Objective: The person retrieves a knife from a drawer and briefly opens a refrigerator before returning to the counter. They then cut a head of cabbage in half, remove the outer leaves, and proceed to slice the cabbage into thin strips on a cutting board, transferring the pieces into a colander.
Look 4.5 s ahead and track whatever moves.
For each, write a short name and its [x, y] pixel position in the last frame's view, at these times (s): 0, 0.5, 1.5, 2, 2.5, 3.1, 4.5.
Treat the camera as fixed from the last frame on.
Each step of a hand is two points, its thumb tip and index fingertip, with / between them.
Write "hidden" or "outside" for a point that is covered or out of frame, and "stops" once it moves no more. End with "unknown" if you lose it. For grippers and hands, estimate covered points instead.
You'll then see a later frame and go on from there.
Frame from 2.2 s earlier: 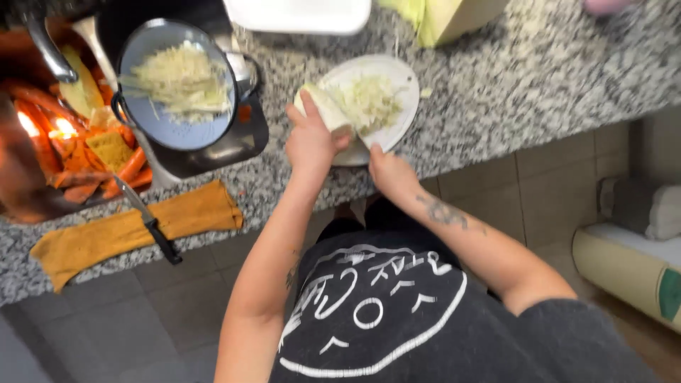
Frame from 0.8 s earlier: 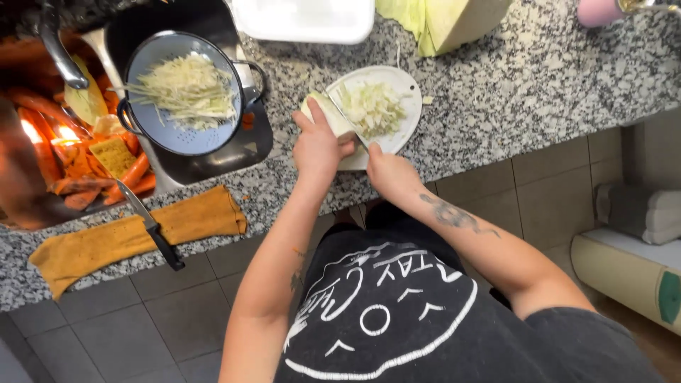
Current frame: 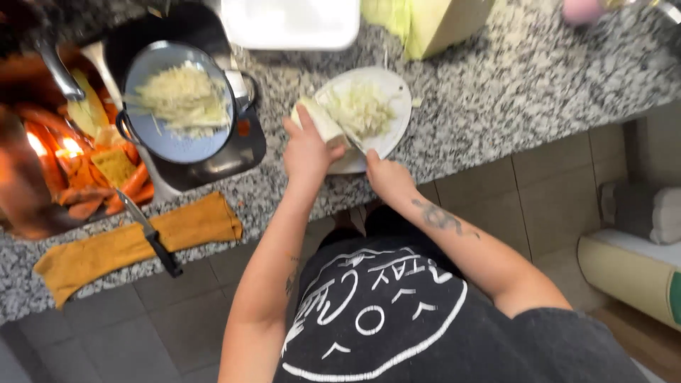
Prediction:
long black-handled knife: [352, 139] [363, 113] [354, 121] [379, 122] [400, 94] [374, 71] [161, 91]
small cabbage wedge: [320, 122] [335, 118] [330, 113] [306, 91] [291, 85] stops
white oval cutting board: [360, 119] [360, 119] [360, 119] [360, 119] [360, 114] [350, 143] [121, 213]
pile of shredded cabbage: [361, 109] [376, 92] [367, 92] [367, 92] [367, 92] [347, 117] [147, 103]
left hand: [348, 147]/[299, 102] [356, 138]/[312, 98] [352, 134]/[307, 95] [312, 121]/[288, 65] [314, 138]/[300, 130] [307, 197]/[312, 187] [66, 249]/[90, 239]
right hand: [370, 160]/[373, 153] [383, 142]/[386, 137] [380, 152]/[382, 151] [399, 150]/[404, 151] [428, 132]/[432, 137] [414, 101]/[425, 104] [218, 120]/[207, 107]

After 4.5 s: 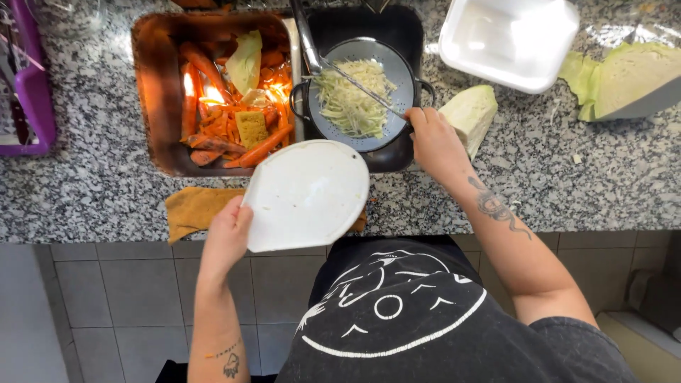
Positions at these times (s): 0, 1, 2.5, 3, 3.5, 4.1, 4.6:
long black-handled knife: [372, 95] [574, 165] [553, 179] [542, 172] [530, 167] [551, 168] [529, 164]
small cabbage wedge: [469, 115] [469, 115] [532, 162] [524, 159] [526, 160] [517, 156] [518, 153]
white oval cutting board: [306, 195] [544, 171] stops
left hand: [249, 213]/[260, 208] [469, 155]/[459, 118] [552, 190]/[543, 140] [543, 185]/[532, 138] [545, 184]/[535, 137] [532, 180]/[518, 132] [536, 181]/[518, 132]
right hand: [413, 136]/[409, 121] [587, 210]/[590, 206] [556, 219]/[563, 220] [546, 206]/[548, 214] [534, 200]/[535, 205] [555, 204]/[552, 208] [530, 200]/[534, 197]

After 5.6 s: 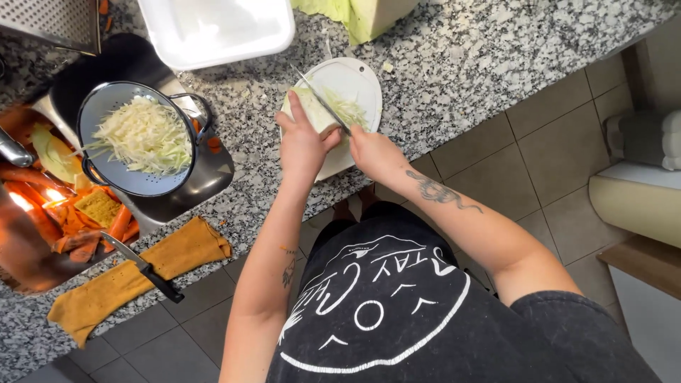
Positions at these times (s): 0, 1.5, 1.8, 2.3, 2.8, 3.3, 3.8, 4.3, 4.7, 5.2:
long black-handled knife: [326, 105] [343, 120] [333, 103] [354, 112] [358, 130] [329, 105] [340, 123] [335, 113] [331, 119] [341, 117]
small cabbage wedge: [311, 113] [316, 118] [315, 120] [333, 144] stops
pile of shredded cabbage: [346, 110] [346, 110] [342, 92] [357, 94] stops
left hand: [341, 130]/[290, 95] [344, 133]/[290, 99] [343, 135]/[291, 103] [349, 164]/[316, 125] [354, 152]/[327, 128] [355, 153]/[327, 130] [356, 151]/[326, 129] [353, 154]/[323, 132] stops
right hand: [353, 140]/[356, 142] [367, 148]/[367, 142] [360, 126]/[363, 120] [379, 145]/[384, 142] [379, 155]/[383, 151] [364, 149]/[365, 144] [370, 153]/[375, 155] [365, 144]/[370, 143] [360, 150]/[364, 147] [368, 144]/[371, 145]

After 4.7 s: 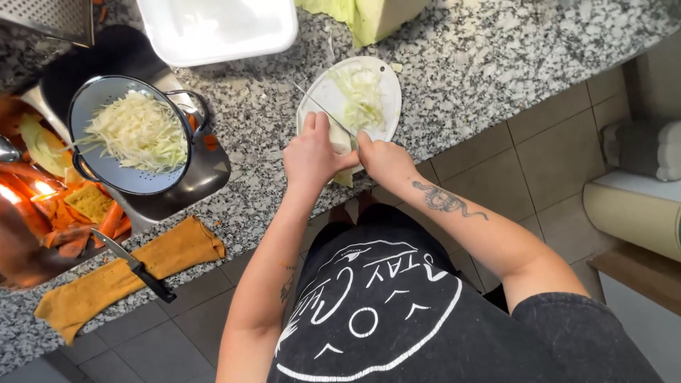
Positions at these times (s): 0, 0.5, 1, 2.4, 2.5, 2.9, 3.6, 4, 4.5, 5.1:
long black-handled knife: [333, 119] [344, 119] [320, 108] [330, 116] [333, 121] [325, 119] [335, 97] [342, 113] [302, 112] [334, 84]
small cabbage wedge: [337, 141] [337, 142] [335, 139] [334, 143] [334, 145] [331, 142] [316, 143] [291, 143] [286, 143] [245, 152]
white oval cutting board: [349, 114] [349, 114] [349, 114] [349, 114] [349, 114] [349, 114] [349, 114] [349, 114] [349, 114] [331, 127]
left hand: [360, 154]/[326, 131] [355, 153]/[321, 131] [356, 151]/[322, 128] [355, 153]/[313, 127] [355, 153]/[313, 125] [355, 152]/[313, 127] [339, 152]/[298, 130] [319, 149]/[288, 126] [300, 146]/[273, 132] [256, 151]/[224, 141]
right hand: [362, 152]/[365, 149] [370, 147]/[373, 148] [355, 149]/[355, 141] [364, 149]/[367, 147] [368, 153]/[370, 151] [351, 149]/[351, 140] [363, 123]/[366, 124] [356, 163]/[368, 147] [326, 160]/[333, 145] [336, 143]/[348, 126]

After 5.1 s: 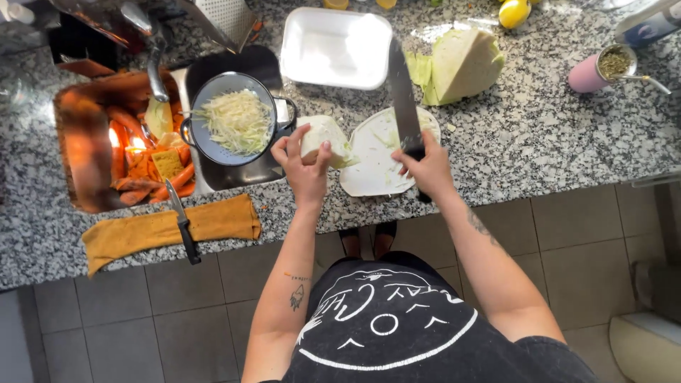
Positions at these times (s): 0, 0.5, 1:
long black-handled knife: [405, 112] [425, 109] [414, 150]
small cabbage wedge: [322, 141] [385, 170] [393, 171]
left hand: [332, 142]/[310, 129] [394, 184]/[377, 158] [389, 193]/[381, 153]
right hand: [392, 156]/[406, 147] [431, 143]/[442, 142] [428, 186]/[432, 179]

